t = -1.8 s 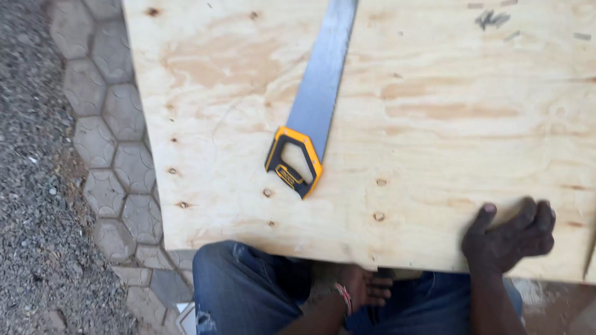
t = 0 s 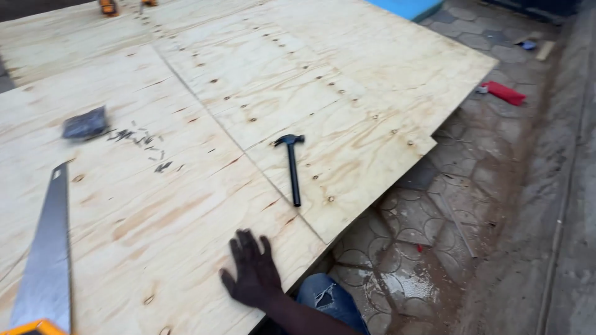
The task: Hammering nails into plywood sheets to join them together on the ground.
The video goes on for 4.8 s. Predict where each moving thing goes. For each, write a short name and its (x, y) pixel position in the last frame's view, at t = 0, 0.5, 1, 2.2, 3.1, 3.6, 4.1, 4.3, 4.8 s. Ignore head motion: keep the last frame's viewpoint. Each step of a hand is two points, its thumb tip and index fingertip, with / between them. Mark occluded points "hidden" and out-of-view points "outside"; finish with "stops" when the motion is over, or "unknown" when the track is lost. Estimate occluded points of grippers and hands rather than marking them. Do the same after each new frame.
black claw hammer: (292, 166) (292, 166) (292, 166) (311, 134) (336, 142) stops
narrow plywood sheet: (284, 116) (284, 116) (284, 116) (284, 116) (350, 120) (343, 134) (348, 126) (349, 130) (342, 140)
right hand: (224, 272)/(234, 240) (241, 283)/(235, 278) (229, 286)/(225, 252) (288, 166)/(311, 154) (373, 161)/(378, 174) (362, 170)/(370, 179) (362, 169)/(369, 185) (362, 168)/(369, 184) (359, 171)/(371, 179)

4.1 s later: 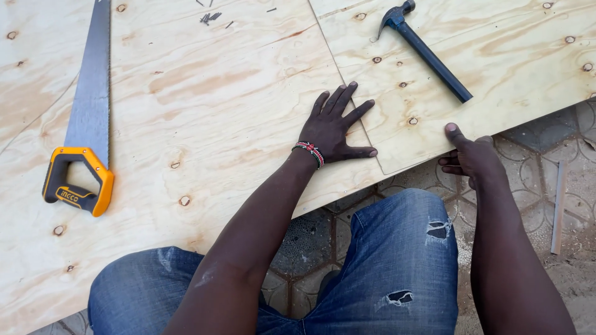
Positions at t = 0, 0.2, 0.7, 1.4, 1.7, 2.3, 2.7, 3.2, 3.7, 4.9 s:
narrow plywood sheet: (456, 56) (455, 61) (434, 77) (412, 107) (411, 108) (400, 120) (400, 66) outside outside outside
left hand: (375, 157)/(371, 100) (376, 155)/(368, 95) (370, 155)/(358, 102) (371, 166)/(357, 113) (373, 167)/(358, 115) (368, 167)/(352, 117) (378, 165)/(363, 112) (375, 171)/(367, 117) (388, 136)/(348, 88) (386, 135)/(347, 86)
right hand: (448, 126)/(449, 150) (450, 125)/(449, 149) (443, 128)/(455, 142) (440, 137)/(449, 139) (442, 137)/(449, 138) (434, 139)/(440, 138) (450, 145)/(458, 140) (442, 136)/(479, 128) (429, 132)/(483, 122) (426, 133)/(479, 122)

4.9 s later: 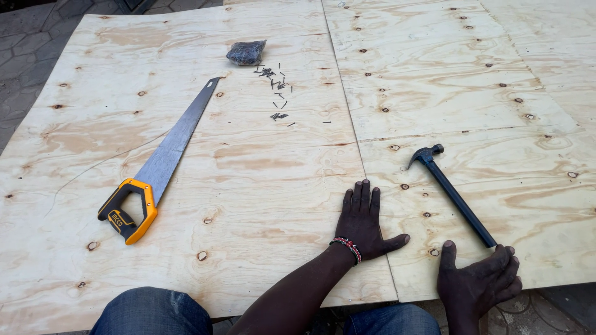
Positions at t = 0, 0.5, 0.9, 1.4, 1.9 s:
left hand: (406, 239)/(373, 186) (404, 238)/(372, 185) (404, 236)/(372, 185) (324, 123)/(320, 113) (330, 116)/(326, 106)
right hand: (447, 247)/(502, 247) (444, 246)/(499, 246) (443, 244)/(497, 245) (446, 228)/(500, 226) (450, 225)/(503, 224)

